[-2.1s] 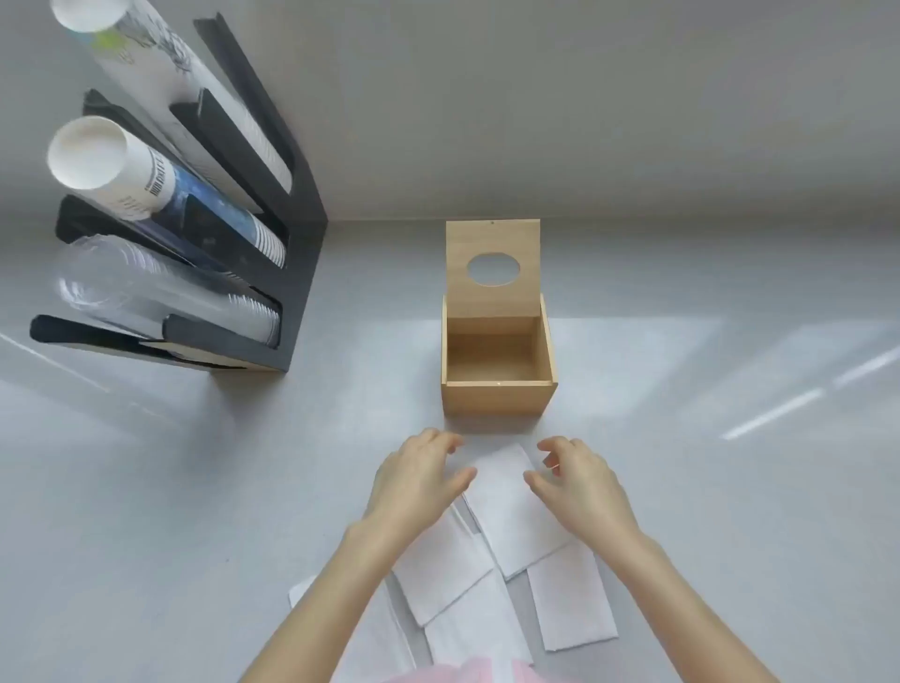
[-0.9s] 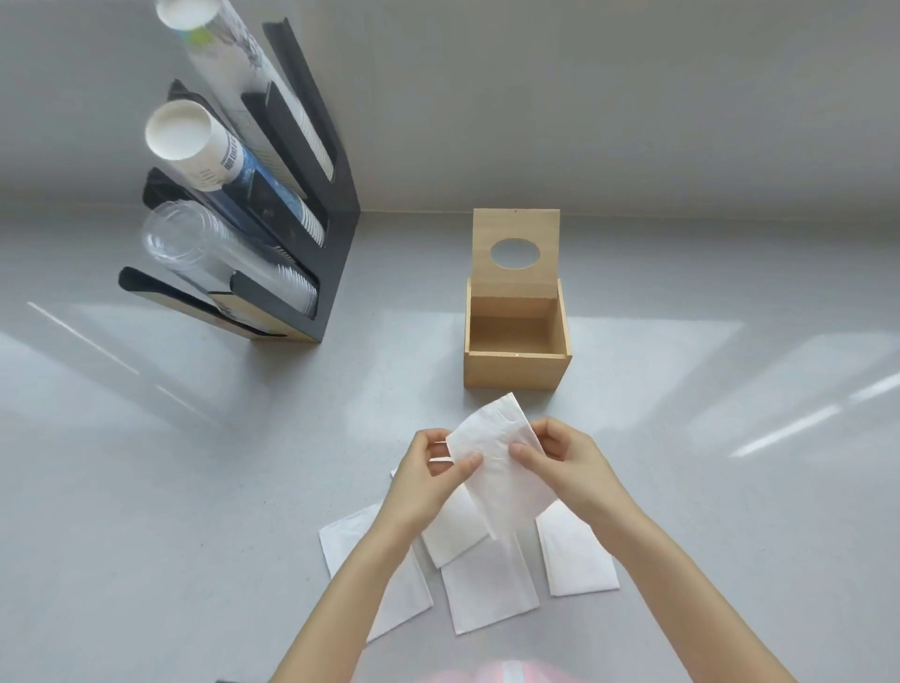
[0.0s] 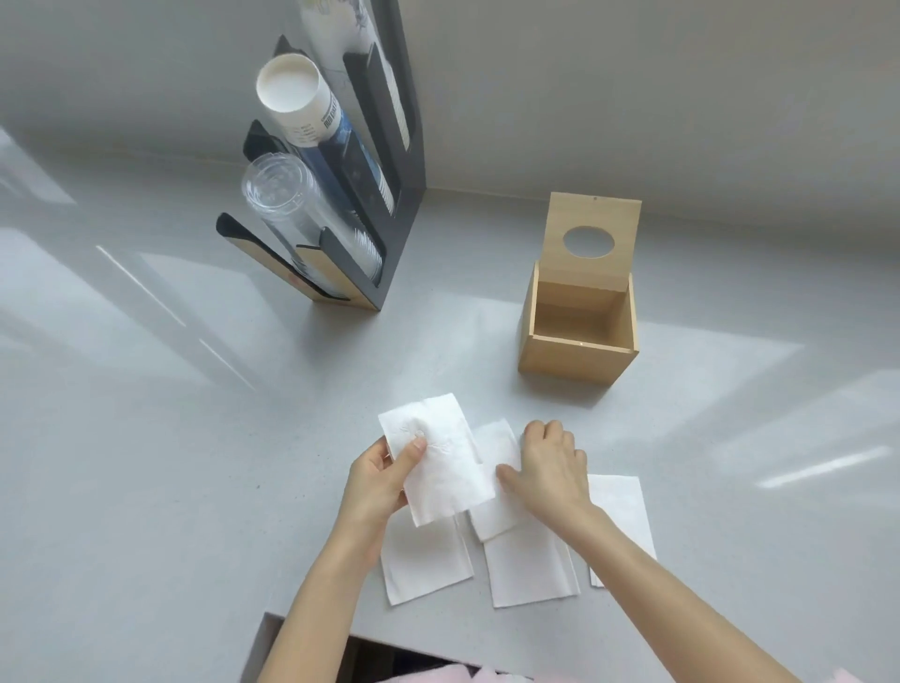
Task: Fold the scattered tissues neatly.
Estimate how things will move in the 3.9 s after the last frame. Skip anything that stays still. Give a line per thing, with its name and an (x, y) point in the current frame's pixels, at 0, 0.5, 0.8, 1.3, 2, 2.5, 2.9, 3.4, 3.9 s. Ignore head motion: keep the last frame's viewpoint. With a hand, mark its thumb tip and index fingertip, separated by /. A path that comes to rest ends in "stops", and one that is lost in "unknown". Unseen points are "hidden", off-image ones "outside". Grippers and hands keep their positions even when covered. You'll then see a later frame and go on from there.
white folded tissue: (498, 483) (495, 481) (522, 431) (488, 475) (504, 483) (466, 486) (462, 488) (463, 488) hidden
white folded tissue: (532, 560) (532, 560) (532, 560) (532, 560) (532, 560) (532, 560) (528, 533) (545, 500) (501, 527)
left hand: (423, 437)/(433, 433) (409, 438)/(421, 437) (425, 440)/(441, 441) (469, 456)/(503, 451) (479, 464)/(502, 472) (451, 467)/(468, 464) (447, 470)/(464, 465) (443, 473)/(462, 472) (482, 482)/(509, 487)
right hand: (505, 455)/(528, 435) (509, 445)/(512, 449) (534, 409)/(538, 411) (504, 446)/(505, 442) (528, 448)/(526, 446) (552, 487)/(562, 465) (557, 486)/(550, 468) (550, 469)/(551, 464) (498, 467)/(493, 465)

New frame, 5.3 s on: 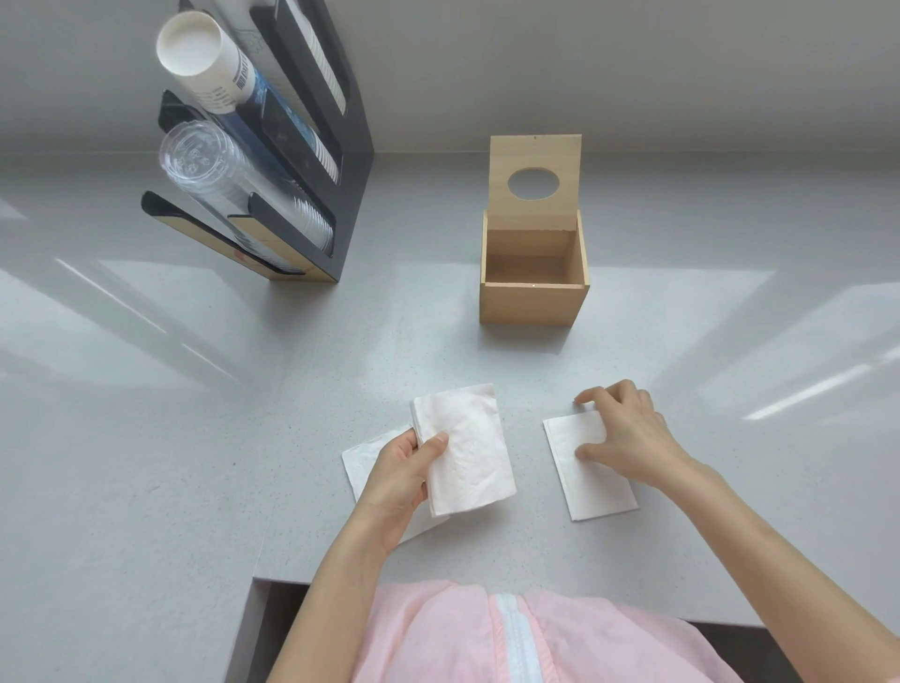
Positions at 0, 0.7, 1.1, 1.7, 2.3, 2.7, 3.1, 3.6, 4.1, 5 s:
white folded tissue: (465, 449) (453, 450) (392, 464) hidden hidden hidden hidden hidden hidden hidden
white folded tissue: (588, 466) (544, 456) (446, 460) (361, 468) (293, 492) (297, 492) (330, 480) hidden hidden hidden
white folded tissue: (387, 482) (387, 482) (387, 482) (387, 482) (387, 482) (316, 522) (261, 482) (345, 469) (388, 445) (415, 413)
left hand: (447, 433)/(461, 433) (434, 431)/(452, 428) (410, 429)/(433, 425) (380, 447)/(394, 437) (315, 471)/(323, 458) (321, 470)/(326, 457) (353, 455)/(362, 444) (399, 434)/(429, 425) (414, 417)/(447, 417) (439, 411)/(449, 393)
right hand: (577, 442)/(577, 394) (548, 422)/(543, 420) (460, 412)/(454, 397) (390, 418)/(383, 407) (405, 458)/(409, 421) (423, 447)/(410, 414) (444, 392)/(434, 397) (449, 412)/(440, 410) (463, 407)/(454, 403) (471, 428)/(455, 435)

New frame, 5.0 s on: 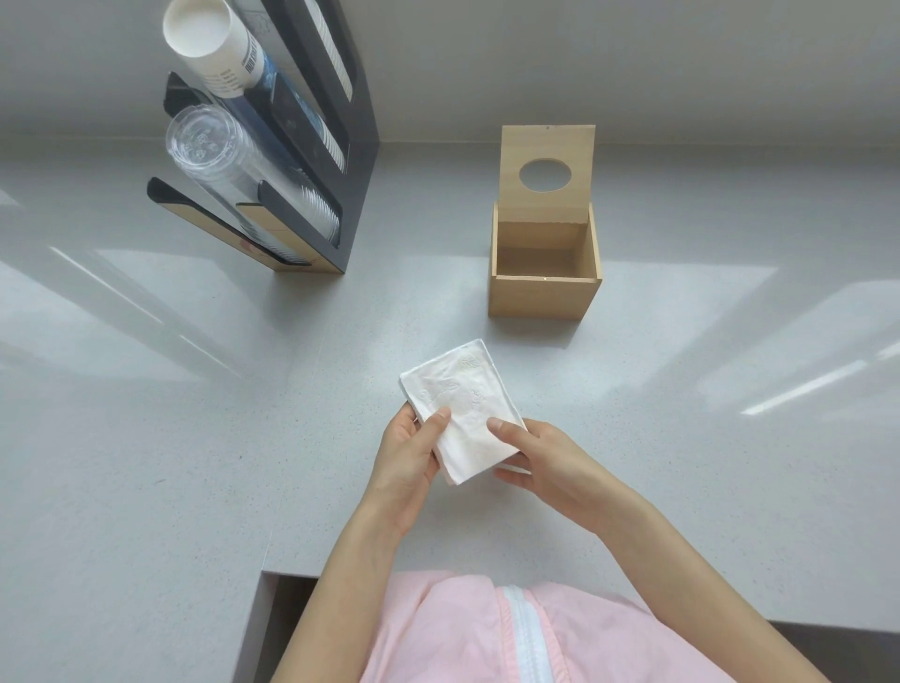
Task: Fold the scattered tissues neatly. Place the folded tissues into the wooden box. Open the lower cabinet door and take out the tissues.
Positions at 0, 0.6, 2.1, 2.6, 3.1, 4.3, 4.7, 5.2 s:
white folded tissue: (464, 411) (491, 409) (546, 241) (544, 257) (542, 268) (543, 268) (543, 268) hidden
left hand: (451, 405)/(461, 387) (448, 388)/(457, 381) (509, 221)/(503, 225) (496, 250)/(512, 253) (519, 254)/(513, 272) (503, 337)/(494, 301) (480, 441)/(454, 386) (423, 610)/(394, 534)
right hand: (483, 423)/(466, 430) (525, 413)/(524, 397) (589, 233)/(576, 220) (590, 249)/(577, 252) (557, 248)/(558, 268) (554, 352)/(553, 301) (542, 456)/(539, 386) (498, 618)/(498, 526)

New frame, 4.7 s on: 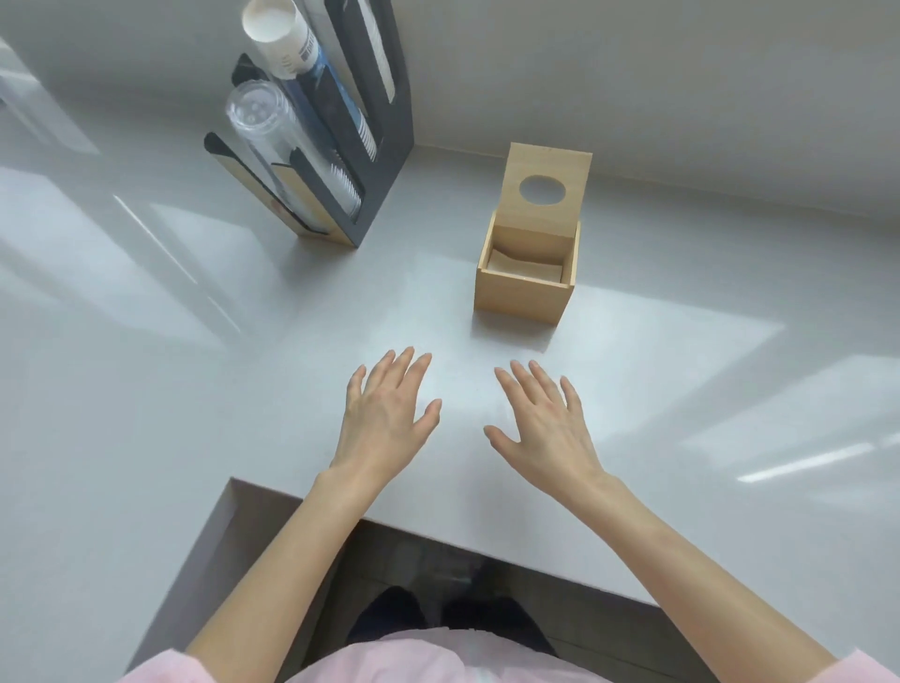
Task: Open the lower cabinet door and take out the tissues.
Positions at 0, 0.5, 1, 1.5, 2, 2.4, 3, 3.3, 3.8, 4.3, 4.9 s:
white cabinet door: hidden (415, 549) (415, 549) (415, 549) (415, 549) (430, 539) (360, 590) (313, 645) (257, 646) (236, 659) (225, 617)
left hand: (433, 394)/(422, 347) (352, 518)/(343, 454) (325, 640)/(317, 560) (390, 635)/(383, 575) (452, 615)/(448, 555) (455, 586)/(453, 543) outside/(395, 674) outside outside outside (355, 576)/(345, 525)
right hand: (485, 419)/(496, 361) (415, 540)/(433, 466) (383, 666)/(403, 577) (445, 633)/(453, 561) (507, 634)/(515, 565) (521, 607)/(513, 547) outside outside outside outside (381, 598)/(401, 539)

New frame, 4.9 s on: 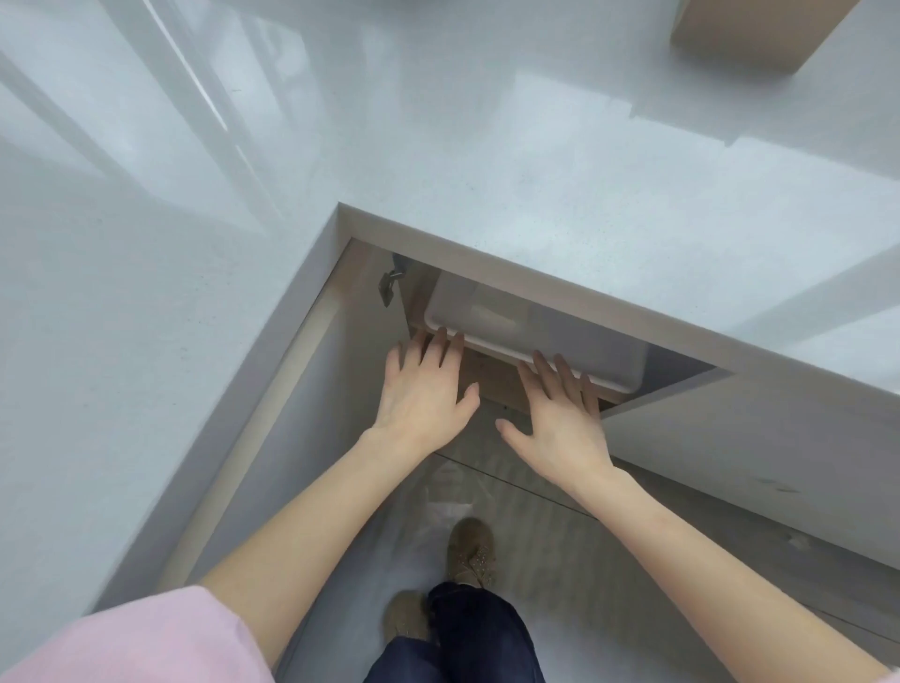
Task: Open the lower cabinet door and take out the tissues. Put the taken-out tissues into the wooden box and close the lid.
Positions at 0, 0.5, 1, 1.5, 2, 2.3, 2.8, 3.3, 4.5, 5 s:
stack of white tissues: (496, 310) (496, 310) (496, 310) (502, 303) (494, 318) (464, 342) (416, 337) (331, 209) outside outside
left hand: (472, 378)/(456, 324) (481, 329)/(465, 296) (481, 294)/(470, 281) (494, 303)/(489, 290) (487, 321)/(482, 322) (460, 345)/(479, 354) (459, 356)/(470, 351) (472, 285)/(484, 285) outside outside
right hand: (499, 410)/(522, 351) (515, 345)/(534, 314) (518, 296)/(529, 303) (513, 300)/(534, 300) (510, 325)/(513, 322) (484, 372)/(489, 359) (457, 358)/(479, 341) (476, 284)/(514, 260) (870, 21)/(852, 12) outside

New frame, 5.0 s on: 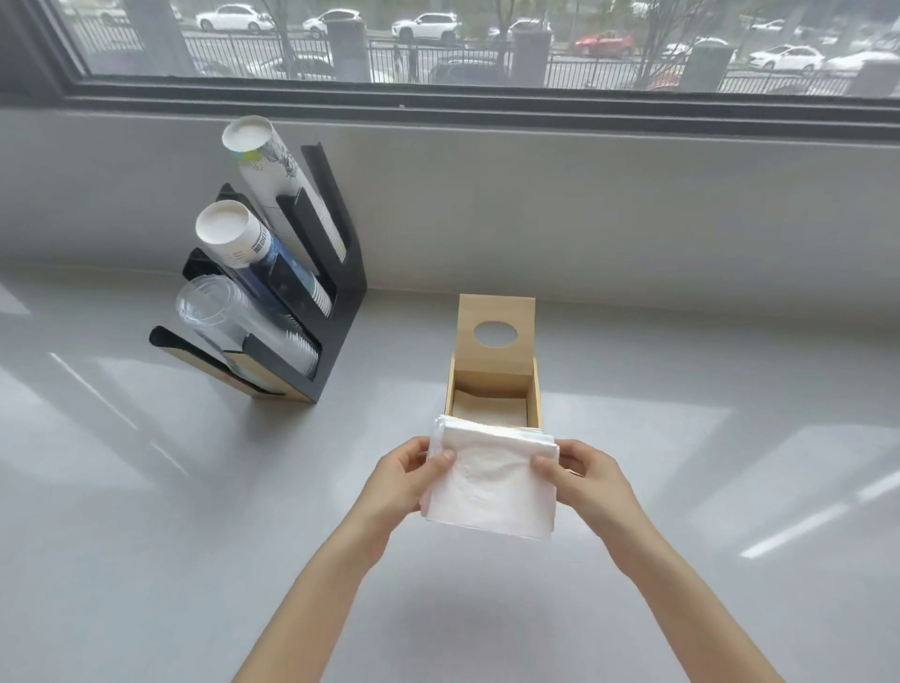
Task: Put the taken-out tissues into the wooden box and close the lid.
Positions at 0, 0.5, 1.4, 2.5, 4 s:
stack of white tissues: (492, 477) (494, 387) (492, 404) (492, 403) hidden
wooden box lid with oval hole: (495, 334) (495, 334) (495, 334) (496, 333) (494, 387)
left hand: (453, 449)/(461, 450) (462, 368)/(460, 368) (472, 390)/(464, 378) (475, 329)/(479, 304) (465, 413)/(478, 397)
right hand: (536, 458)/(528, 449) (532, 368)/(532, 370) (532, 391)/(529, 400) (527, 335)/(524, 307) (523, 418)/(516, 386)

